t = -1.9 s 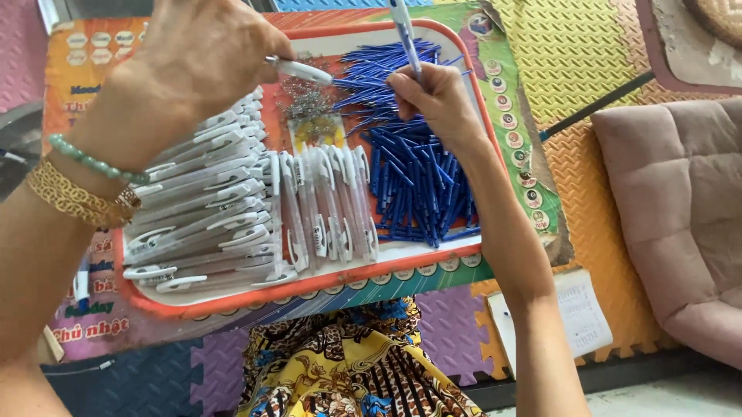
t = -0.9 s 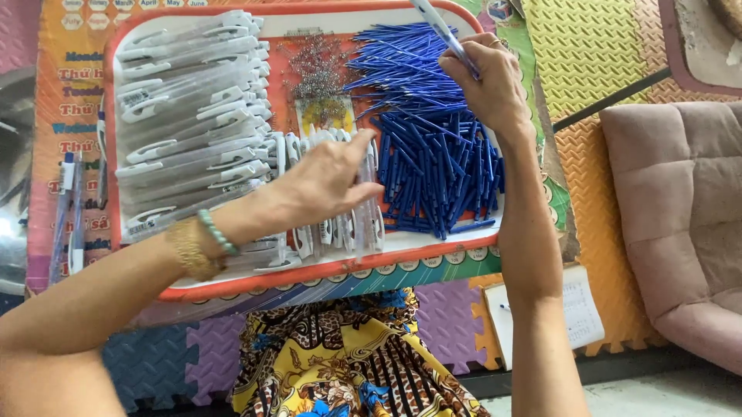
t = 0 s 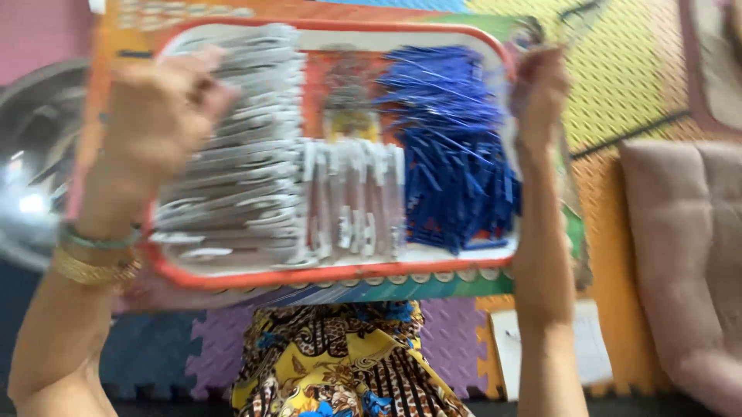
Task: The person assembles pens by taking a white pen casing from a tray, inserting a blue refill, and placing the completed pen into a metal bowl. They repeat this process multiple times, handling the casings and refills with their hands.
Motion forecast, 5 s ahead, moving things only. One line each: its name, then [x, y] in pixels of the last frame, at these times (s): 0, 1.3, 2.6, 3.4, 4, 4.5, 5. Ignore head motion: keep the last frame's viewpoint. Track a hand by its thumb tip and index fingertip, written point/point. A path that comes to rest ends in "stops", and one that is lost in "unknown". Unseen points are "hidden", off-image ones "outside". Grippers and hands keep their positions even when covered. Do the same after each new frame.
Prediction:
blue and white retractable pen: [572, 31] [534, 60] [430, 125] [407, 140] [562, 253] [618, 229] [423, 38]
clear pen with white clip: hidden [76, 129] [312, 138] [350, 141] [331, 123] [321, 127] [326, 145]
left hand: [234, 90]/[224, 51] [121, 91]/[119, 42] [341, 144]/[342, 101] [342, 147]/[339, 120] [340, 133]/[334, 94] [341, 134]/[337, 103] [348, 154]/[357, 117]
right hand: [561, 49]/[520, 74] [474, 46]/[460, 64] [348, 122]/[364, 114] [345, 137]/[355, 132] [384, 144]/[376, 154] [419, 121]/[403, 116] [358, 78]/[361, 93]

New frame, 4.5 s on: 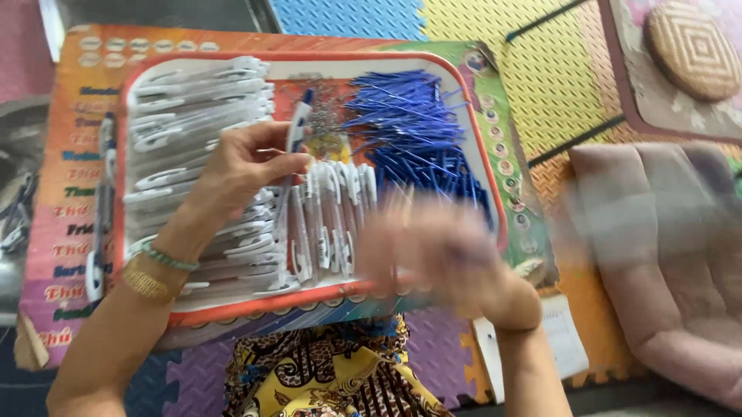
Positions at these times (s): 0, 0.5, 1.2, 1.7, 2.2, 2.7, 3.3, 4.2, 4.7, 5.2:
blue and white retractable pen: [562, 229] [380, 70] [449, 152] [394, 91] [410, 86] [408, 71] [431, 62] [428, 72] [425, 72] [420, 76]
clear pen with white clip: [291, 156] [303, 172] [309, 170] [308, 83] [279, 65] [293, 87] [299, 96] [355, 216] [368, 212] [368, 212]
left hand: [311, 161]/[305, 132] [320, 178]/[325, 143] [321, 183]/[326, 159] [351, 112]/[333, 116] [281, 86]/[293, 72] [304, 99]/[293, 93] [294, 104]/[298, 103] [359, 190]/[340, 172] [43, 162]/[53, 181] [126, 214]/[106, 204]
right hand: [382, 146]/[368, 143] [323, 108]/[327, 122] [441, 167]/[465, 184] [365, 95]/[355, 117] [373, 112]/[365, 118] [375, 103]/[378, 119] [409, 85]/[408, 96] [433, 87]/[432, 75] [429, 87]/[429, 82] [421, 90]/[421, 84]

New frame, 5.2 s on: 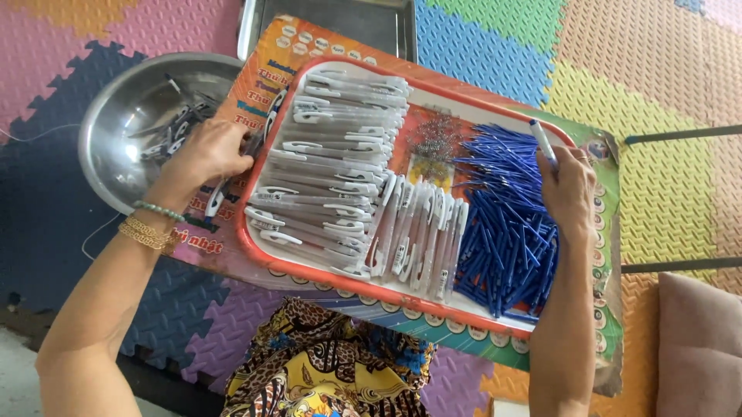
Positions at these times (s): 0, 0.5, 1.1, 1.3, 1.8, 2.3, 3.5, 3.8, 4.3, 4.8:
blue and white retractable pen: [544, 144] [544, 146] [570, 128] [604, 123] [597, 157] [534, 164] [483, 213] [535, 129] [647, 111] [579, 190]
clear pen with white clip: [226, 180] [226, 166] [472, 145] [478, 157] [438, 159] [431, 155] [425, 158] [428, 182] [421, 204] [422, 201]
left hand: [254, 165]/[243, 152] [242, 159]/[239, 146] [481, 167]/[472, 153] [458, 161]/[471, 146] [442, 166]/[457, 141] [435, 165]/[452, 144] [436, 168]/[445, 144] [437, 195]/[458, 168] [423, 213]/[464, 167] [426, 210]/[468, 169]
right hand: [540, 156]/[542, 151] [536, 155]/[537, 152] [536, 123]/[518, 108] [555, 116]/[539, 114] [574, 129]/[511, 136] [460, 144]/[467, 145] [431, 164]/[439, 165] [473, 136]/[454, 138] [594, 110]/[570, 122] [539, 202]/[523, 197]

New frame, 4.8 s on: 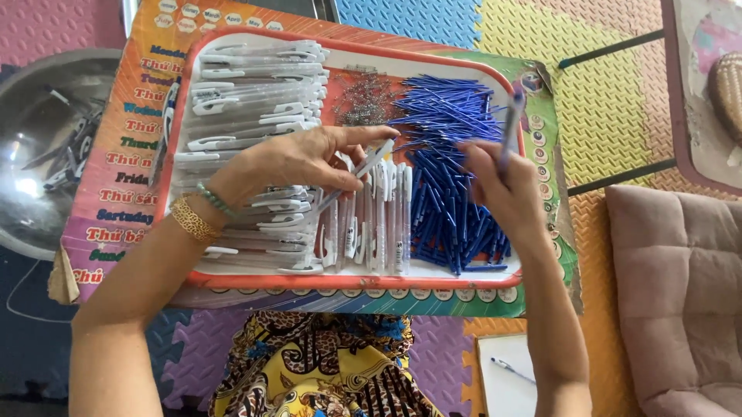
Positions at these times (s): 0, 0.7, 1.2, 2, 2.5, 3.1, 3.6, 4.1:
blue and white retractable pen: [510, 131] [464, 78] [491, 72] [524, 78] [518, 78] [511, 78] stops
clear pen with white clip: [350, 180] [344, 100] [303, 83] [368, 203] [384, 215] [389, 224] [393, 216] [393, 216]
thin blue ink refill: hidden [404, 115] [432, 105] hidden hidden hidden hidden hidden
left hand: [361, 186]/[397, 132] [337, 111]/[352, 98] [300, 90]/[294, 84] [366, 199]/[379, 167] [395, 210]/[391, 195] [396, 233]/[393, 200] [368, 179]/[377, 144] [160, 141]/[154, 133]
right hand: [474, 152]/[459, 149] [427, 122]/[422, 118] [462, 101]/[456, 103] [507, 97]/[501, 96] [507, 98]/[499, 97] [499, 101]/[491, 101] stops

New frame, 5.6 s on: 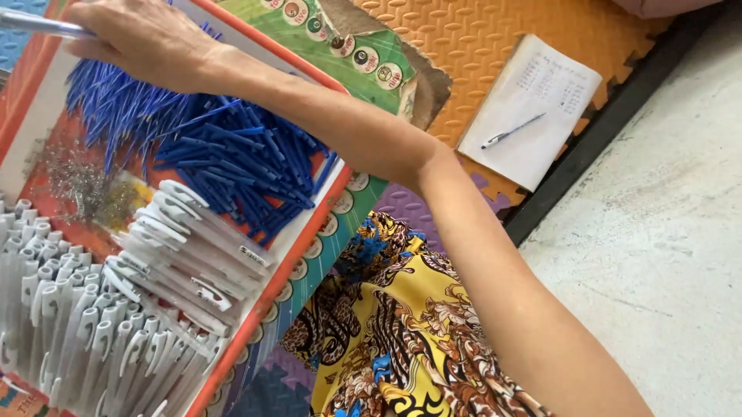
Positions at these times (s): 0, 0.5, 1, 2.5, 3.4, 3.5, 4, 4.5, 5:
blue and white retractable pen: [42, 23] hidden hidden hidden outside outside [24, 180] outside outside
clear pen with white clip: hidden hidden [22, 275] outside outside outside outside outside [77, 292]
right hand: [72, 40]/[74, 22] outside [46, 51]/[69, 95] unknown

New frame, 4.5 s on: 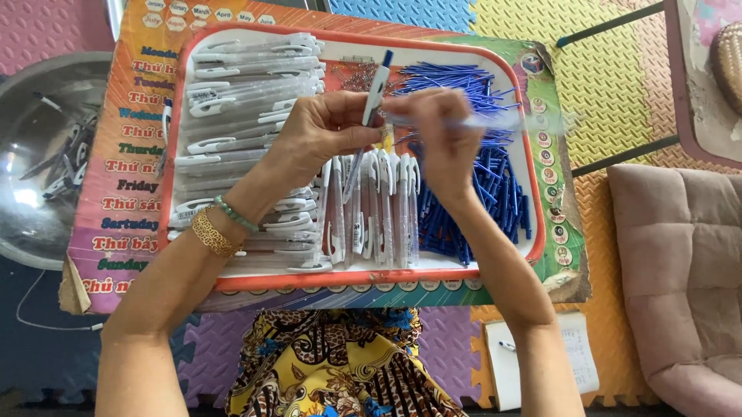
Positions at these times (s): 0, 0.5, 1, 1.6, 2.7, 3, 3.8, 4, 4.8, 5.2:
blue and white retractable pen: [481, 122] [455, 42] [539, 92] [491, 54] [512, 71] [514, 71] [505, 72] [503, 71] [496, 65] [489, 67]
clear pen with white clip: [368, 122] [373, 167] [362, 185] [363, 165] [298, 121] [328, 204] stops
left hand: [383, 137]/[385, 104] [381, 181]/[407, 119] [376, 191]/[405, 127] [368, 179]/[395, 124] [316, 122]/[319, 97] [326, 197]/[338, 149] [336, 199]/[323, 184] [330, 211]/[312, 191] [174, 143]/[160, 141] [167, 135]/[154, 134]
right hand: [409, 105]/[404, 114] [433, 72]/[428, 93] [515, 123]/[510, 141] [464, 80]/[456, 90] [501, 86]/[500, 99] [504, 79]/[505, 96] [493, 83]/[498, 102] [492, 82]/[498, 104] [488, 91]/[490, 108] [483, 92]/[490, 111]

